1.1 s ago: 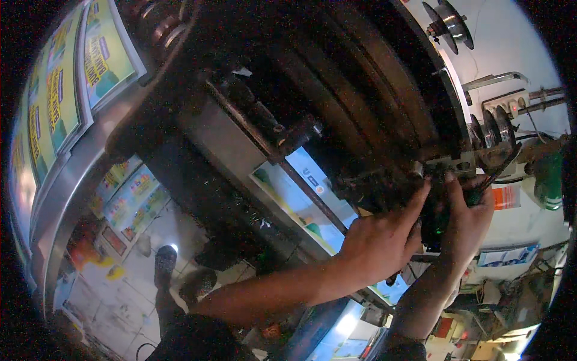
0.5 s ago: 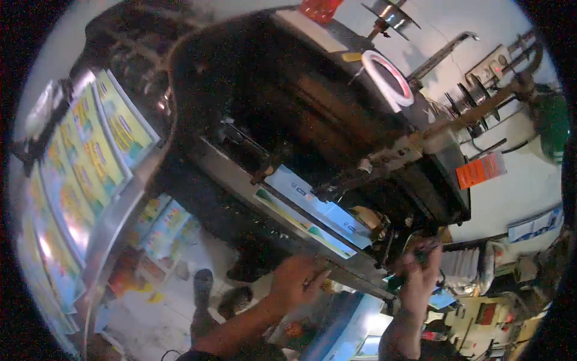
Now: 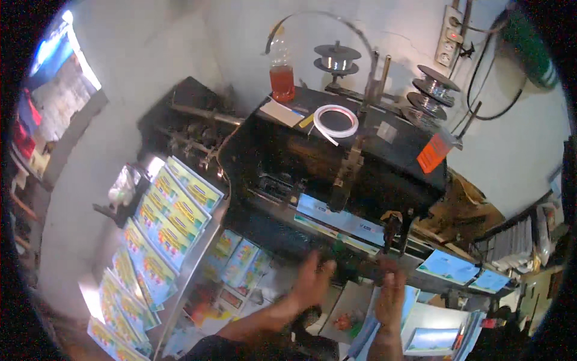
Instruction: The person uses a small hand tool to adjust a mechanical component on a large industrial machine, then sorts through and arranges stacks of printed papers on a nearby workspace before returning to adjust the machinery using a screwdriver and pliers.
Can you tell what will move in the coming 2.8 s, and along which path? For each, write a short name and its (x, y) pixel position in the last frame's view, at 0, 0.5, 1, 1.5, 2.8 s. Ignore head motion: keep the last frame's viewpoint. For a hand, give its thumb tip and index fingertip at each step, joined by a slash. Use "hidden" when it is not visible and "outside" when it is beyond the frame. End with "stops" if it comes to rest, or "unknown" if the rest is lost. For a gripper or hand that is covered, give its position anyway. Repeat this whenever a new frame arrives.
green-handled pliers: (337, 250) (291, 113) (293, 115) (293, 115) hidden
left hand: (330, 263)/(325, 247) (294, 121)/(278, 110) (295, 121)/(277, 99) (274, 113)/(250, 96) outside/(309, 360)
right hand: (388, 275)/(382, 266) (408, 324)/(401, 327) (403, 338)/(405, 337) (432, 327)/(435, 328) (458, 324)/(463, 315)

